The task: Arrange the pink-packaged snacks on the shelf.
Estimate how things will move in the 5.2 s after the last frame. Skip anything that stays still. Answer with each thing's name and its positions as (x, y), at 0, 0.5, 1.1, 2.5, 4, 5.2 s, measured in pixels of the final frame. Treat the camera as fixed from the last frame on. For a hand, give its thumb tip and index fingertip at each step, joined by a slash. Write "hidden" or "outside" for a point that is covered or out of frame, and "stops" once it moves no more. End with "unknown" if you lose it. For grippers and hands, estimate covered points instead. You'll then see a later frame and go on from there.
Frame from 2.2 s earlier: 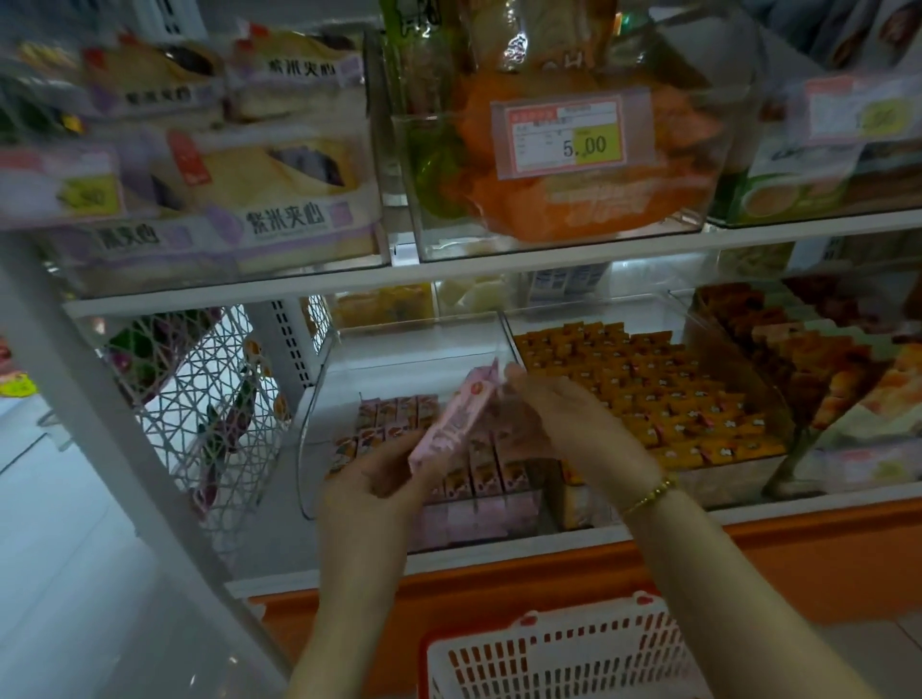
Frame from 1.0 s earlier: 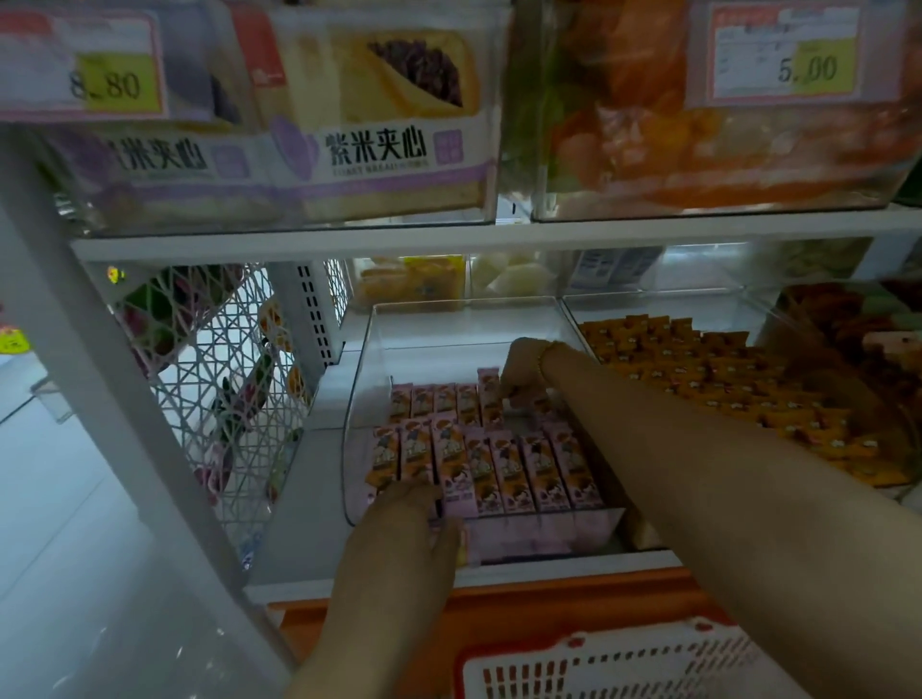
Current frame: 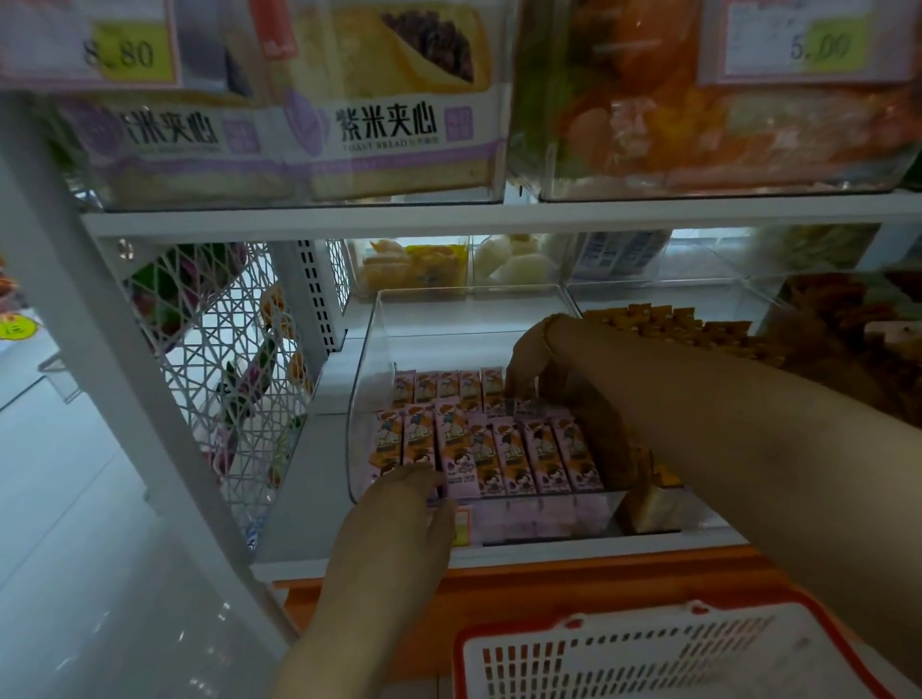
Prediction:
pink snack packet: (530, 395) (512, 390) (626, 541) (791, 609) (718, 556) hidden
left hand: (452, 476)/(445, 432) (477, 492)/(476, 449) (595, 555)/(576, 514) (680, 617)/(711, 662) (693, 581)/(675, 520) unknown
right hand: (522, 401)/(519, 391) (487, 368)/(489, 382) (600, 558)/(553, 504) (864, 547)/(823, 523) (748, 451)/(723, 484) unknown

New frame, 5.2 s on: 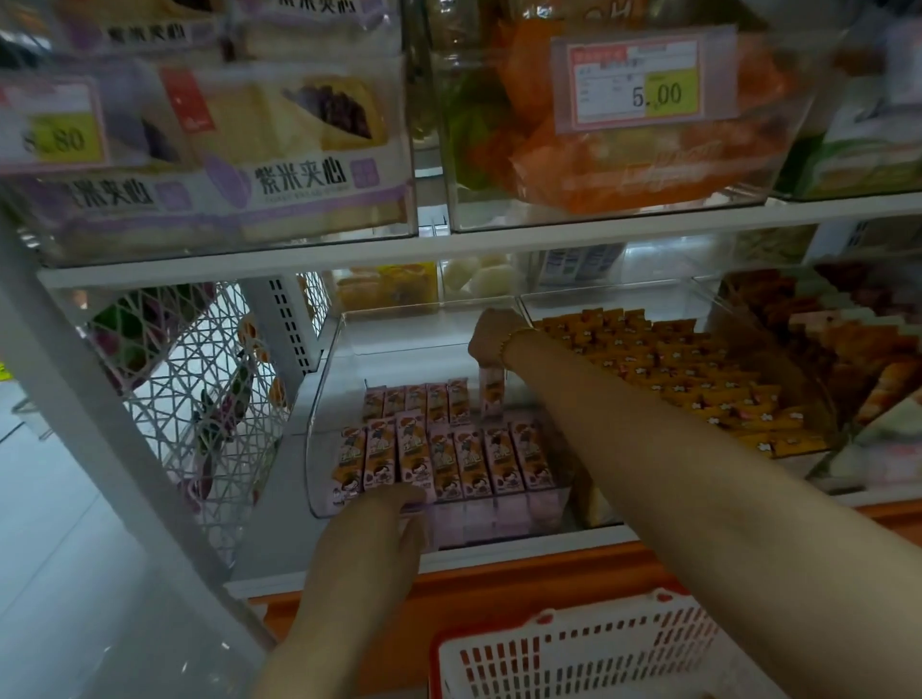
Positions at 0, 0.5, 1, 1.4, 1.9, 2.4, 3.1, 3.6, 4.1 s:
pink snack packet: (413, 451) (413, 451) (413, 451) (418, 433) (504, 375) (508, 386) stops
pink snack packet: (347, 466) (347, 466) (347, 466) (347, 466) (347, 466) (347, 466) (389, 425) (418, 397) (404, 389)

